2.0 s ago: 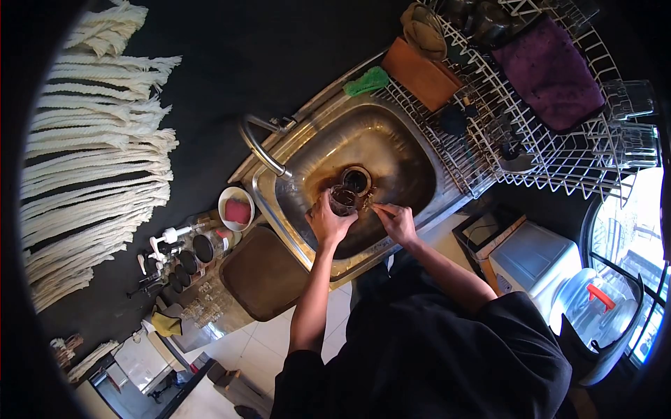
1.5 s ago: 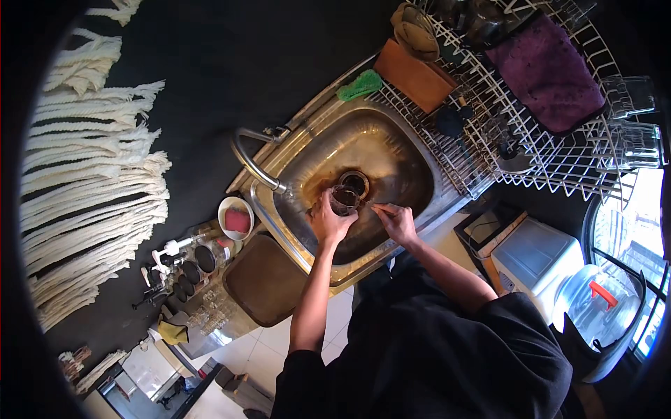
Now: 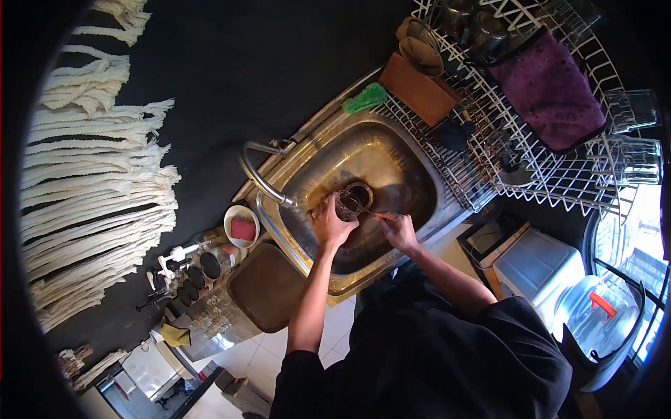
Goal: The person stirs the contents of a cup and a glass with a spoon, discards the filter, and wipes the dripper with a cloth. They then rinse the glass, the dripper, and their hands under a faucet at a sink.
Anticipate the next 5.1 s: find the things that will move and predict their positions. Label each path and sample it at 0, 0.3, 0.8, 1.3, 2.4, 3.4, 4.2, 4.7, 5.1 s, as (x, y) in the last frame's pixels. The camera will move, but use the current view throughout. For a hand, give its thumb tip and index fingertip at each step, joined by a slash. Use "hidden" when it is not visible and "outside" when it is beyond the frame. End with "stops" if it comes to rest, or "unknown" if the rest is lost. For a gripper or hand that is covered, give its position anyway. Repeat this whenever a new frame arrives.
clear glass of dark coffee: (348, 206) (348, 206) (344, 207) (336, 228) (322, 274) hidden (307, 314) stops
small metal spoon: (368, 212) (367, 212) (364, 211) (353, 236) (328, 277) hidden hidden hidden hidden
left hand: (355, 221)/(335, 192) (355, 220)/(338, 193) (355, 220)/(332, 195) (353, 232)/(320, 217) (341, 275)/(302, 266) unknown
right hand: (381, 221)/(377, 214) (380, 222)/(376, 215) (377, 219)/(375, 214) (363, 244)/(356, 236) (336, 279)/(332, 275) (291, 130)/(287, 145) (299, 134)/(299, 140) (311, 169)/(302, 180) (297, 198)/(295, 206)

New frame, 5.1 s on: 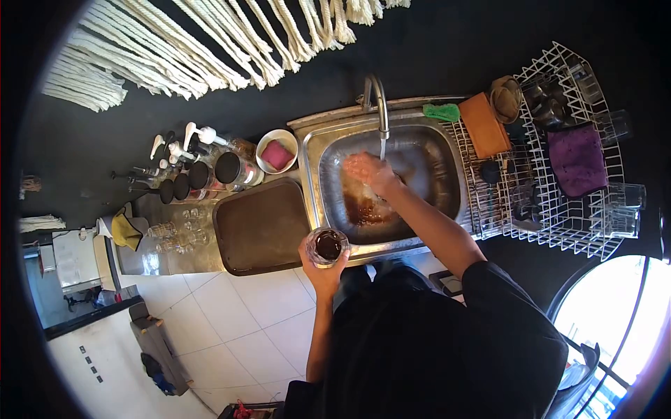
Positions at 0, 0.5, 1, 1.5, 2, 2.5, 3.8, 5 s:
clear glass of dark coffee: (324, 251) (324, 249) (325, 250) (319, 255) (315, 256) (319, 257) (320, 256) (336, 242)
right hand: (363, 148)/(351, 157) (388, 157)/(377, 161) (348, 175)/(340, 182) (375, 175)/(364, 175) (384, 174)/(374, 172) (333, 206)/(332, 212) (369, 174)/(360, 172) (421, 175)/(418, 178)

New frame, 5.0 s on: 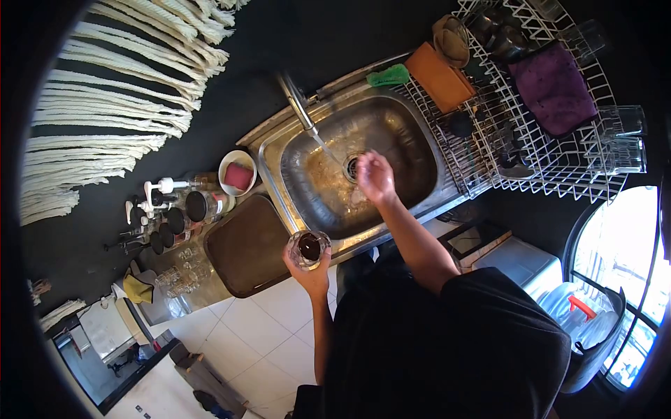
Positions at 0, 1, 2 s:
right hand: (378, 154)/(374, 159) (350, 157)/(340, 157) (374, 169)/(375, 157)

